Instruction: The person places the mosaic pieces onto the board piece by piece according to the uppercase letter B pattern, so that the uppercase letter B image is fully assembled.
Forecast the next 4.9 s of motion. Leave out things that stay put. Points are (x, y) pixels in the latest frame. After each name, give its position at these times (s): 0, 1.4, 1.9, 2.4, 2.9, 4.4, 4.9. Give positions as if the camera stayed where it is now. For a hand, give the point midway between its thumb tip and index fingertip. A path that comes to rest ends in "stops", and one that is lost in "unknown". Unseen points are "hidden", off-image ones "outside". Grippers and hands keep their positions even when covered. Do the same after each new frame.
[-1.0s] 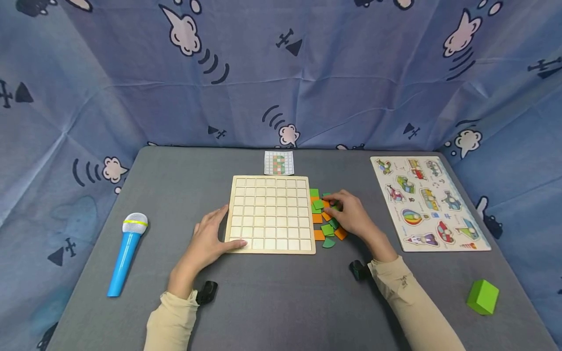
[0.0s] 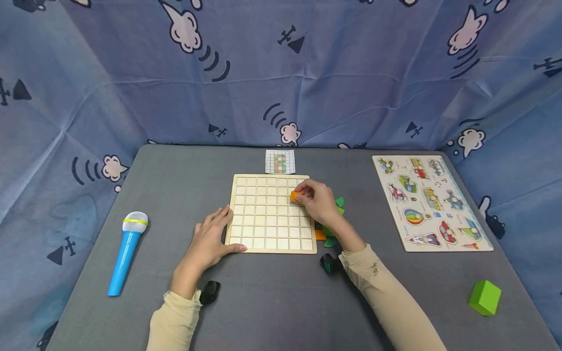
orange square tile: (296, 197) (261, 191) stops
light green square tile: (319, 205) (319, 205) (319, 205) (319, 205) (318, 206) (281, 191) (271, 189)
right hand: (305, 195) (272, 188) (290, 187) (326, 186) (328, 201) (291, 188) (281, 187)

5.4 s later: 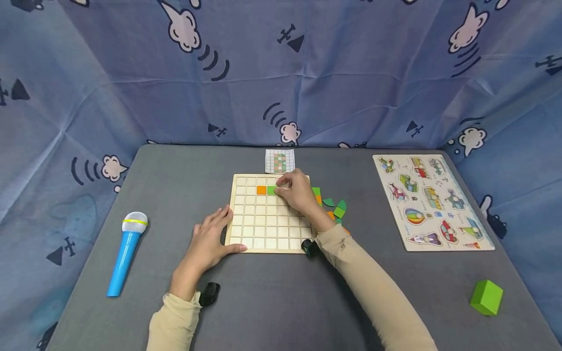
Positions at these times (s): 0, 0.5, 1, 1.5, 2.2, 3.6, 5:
dark green quarter-circle tile: (329, 202) (329, 202) (329, 202) (329, 202) (323, 192) (282, 190) (282, 191)
right hand: (285, 188) (307, 192) (334, 197) (338, 201) (328, 194) (290, 189) (305, 201)

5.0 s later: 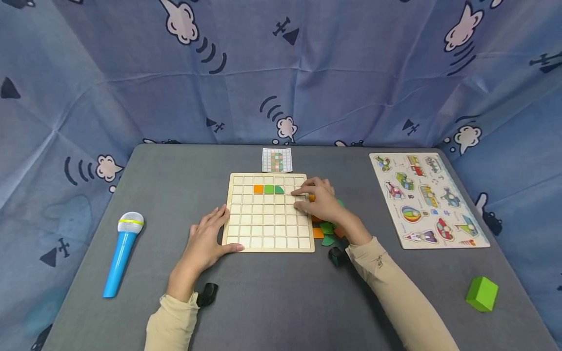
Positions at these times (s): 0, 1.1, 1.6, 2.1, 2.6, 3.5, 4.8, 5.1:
light green square tile: hidden (326, 208) (326, 214) (321, 206) (285, 201) (263, 196) (258, 198) (258, 198)
right hand: (303, 200) (323, 211) (328, 215) (324, 207) (294, 201) (274, 194) (282, 200) (303, 203)

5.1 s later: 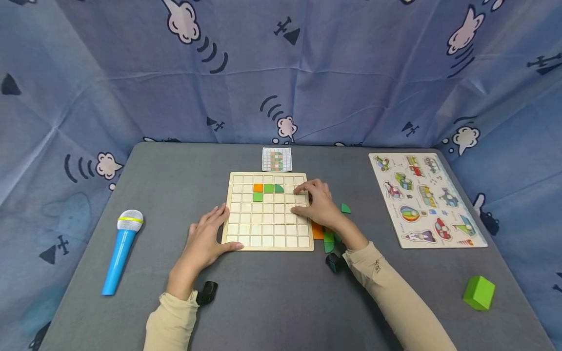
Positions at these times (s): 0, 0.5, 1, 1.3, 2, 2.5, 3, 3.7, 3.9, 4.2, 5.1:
orange square tile: (314, 205) (314, 205) (315, 208) (312, 201) (284, 197) stops
right hand: (302, 202) (324, 211) (325, 209) (321, 201) (294, 196) (289, 195) (290, 197) (299, 203) (308, 203) (324, 204) (328, 231)

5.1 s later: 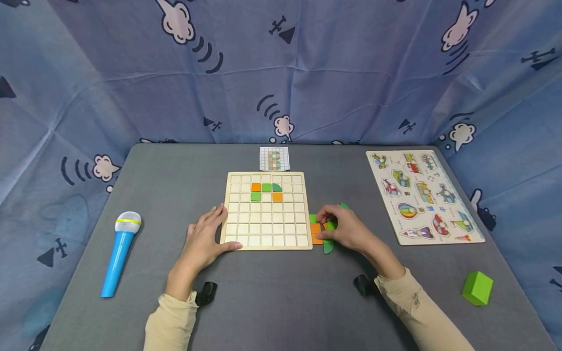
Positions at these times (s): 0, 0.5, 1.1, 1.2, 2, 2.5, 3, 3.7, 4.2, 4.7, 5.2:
orange square tile: (315, 229) (316, 229) (294, 208) (287, 207) (258, 205) stops
right hand: (326, 229) (326, 227) (303, 204) (294, 202) (266, 200) (264, 198) (265, 203) (269, 202) (298, 205) (316, 214) (319, 214)

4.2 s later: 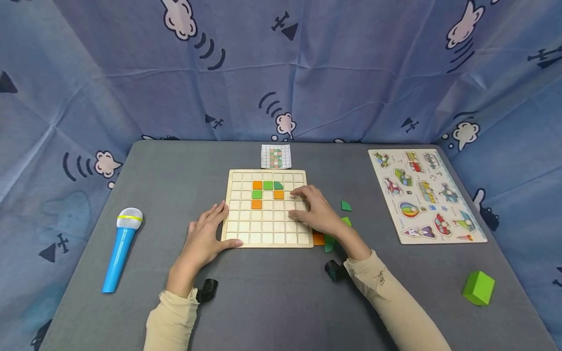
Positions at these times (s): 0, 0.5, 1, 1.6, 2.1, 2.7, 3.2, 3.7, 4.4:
light green square tile: (315, 214) (315, 214) (319, 213) (291, 208) (277, 204) (271, 202) (267, 204) stops
right hand: (299, 203) (318, 212) (320, 212) (299, 207) (287, 201) (282, 199) (278, 200) (299, 201) (347, 201)

